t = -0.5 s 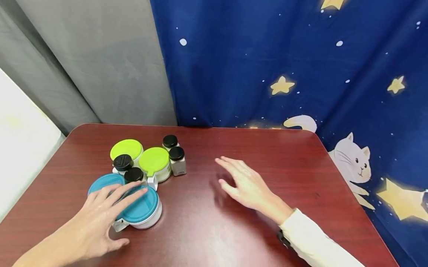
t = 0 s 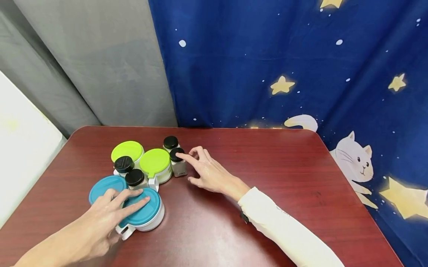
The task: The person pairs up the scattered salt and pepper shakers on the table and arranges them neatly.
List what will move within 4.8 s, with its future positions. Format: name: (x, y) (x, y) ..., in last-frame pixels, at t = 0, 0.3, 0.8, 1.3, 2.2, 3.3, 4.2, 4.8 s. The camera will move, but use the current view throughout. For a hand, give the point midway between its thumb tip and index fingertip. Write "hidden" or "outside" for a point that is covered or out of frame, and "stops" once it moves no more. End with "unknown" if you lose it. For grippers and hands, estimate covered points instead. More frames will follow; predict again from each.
seasoning pot with blue lid: (144, 209) (150, 206) (156, 204) (163, 203) (168, 201) (239, 163) (261, 151) (261, 153)
square shaker with black cap: (179, 162) (184, 168) (187, 184) (187, 191) (193, 190) (261, 162) (280, 152) (281, 153)
left hand: (131, 216) (147, 217) (155, 217) (158, 211) (161, 208) (232, 168) (254, 156) (255, 158)
right hand: (179, 166) (180, 168) (183, 181) (182, 189) (186, 190) (257, 160) (277, 149) (278, 150)

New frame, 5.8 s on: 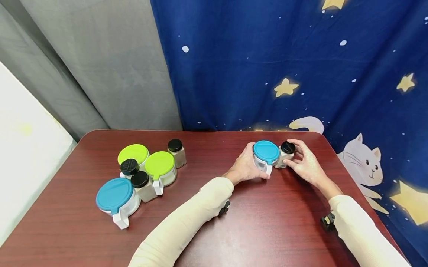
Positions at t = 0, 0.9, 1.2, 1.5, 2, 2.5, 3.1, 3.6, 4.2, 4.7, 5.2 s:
seasoning pot with blue lid: (118, 198) (118, 198) (118, 198) (118, 198) (118, 198) (118, 198) (117, 198) (107, 211) (139, 222) (189, 205) (213, 169)
square shaker with black cap: (143, 186) (143, 186) (143, 186) (143, 186) (143, 186) (143, 186) (142, 187) (132, 197) (168, 213) (216, 199) (234, 166)
left hand: (260, 160) (247, 160) (234, 184) (204, 221) (100, 210) (104, 203) (111, 204) (102, 215) (133, 228) (183, 212) (206, 173)
right hand: (283, 151) (290, 151) (280, 157) (247, 180) (185, 197) (142, 181) (137, 184) (128, 197) (163, 212) (210, 198) (231, 164)

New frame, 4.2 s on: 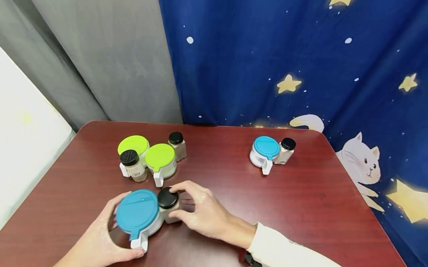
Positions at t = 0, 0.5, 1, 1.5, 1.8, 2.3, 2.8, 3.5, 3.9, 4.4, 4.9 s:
seasoning pot with blue lid: (140, 214) (191, 198) (214, 163) (215, 150) (215, 148) stops
square shaker with black cap: (170, 205) (218, 193) (235, 161) (235, 150) (236, 147) stops
left hand: (134, 220) (184, 205) (207, 167) (208, 155) (208, 153) (208, 151) (207, 149) (134, 170) (108, 152) (127, 160) (126, 159)
right hand: (164, 204) (212, 192) (232, 158) (232, 146) (232, 143) (233, 143) (227, 136) (197, 158) (134, 169) (123, 169) (127, 167)

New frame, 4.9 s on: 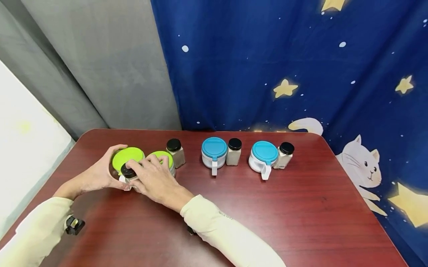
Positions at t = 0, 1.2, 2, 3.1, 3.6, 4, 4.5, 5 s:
seasoning pot with green lid: (129, 162) (107, 179) (134, 207) (251, 198) (271, 195) (276, 193) stops
round labeled shaker with black cap: (132, 176) (139, 179) (163, 198) (276, 197) (295, 192) (299, 189) stops
left hand: (124, 166) (101, 184) (131, 211) (248, 202) (268, 199) (272, 196) (273, 195) (210, 198)
right hand: (125, 175) (133, 177) (157, 198) (275, 198) (295, 191) (298, 189) (304, 186) (235, 216)

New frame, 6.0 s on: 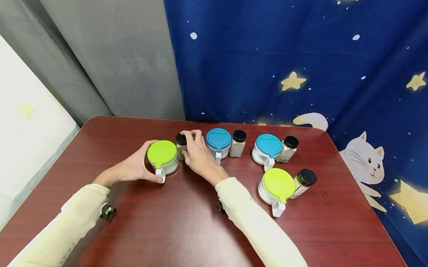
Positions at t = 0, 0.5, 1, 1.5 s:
seasoning pot with green lid: (163, 157) (162, 159) (170, 171) (202, 183)
square pepper shaker with black cap: (182, 146) (183, 156) (194, 168) (226, 182)
left hand: (157, 160) (157, 162) (165, 175) (197, 188)
right hand: (177, 142) (178, 152) (188, 164) (221, 178)

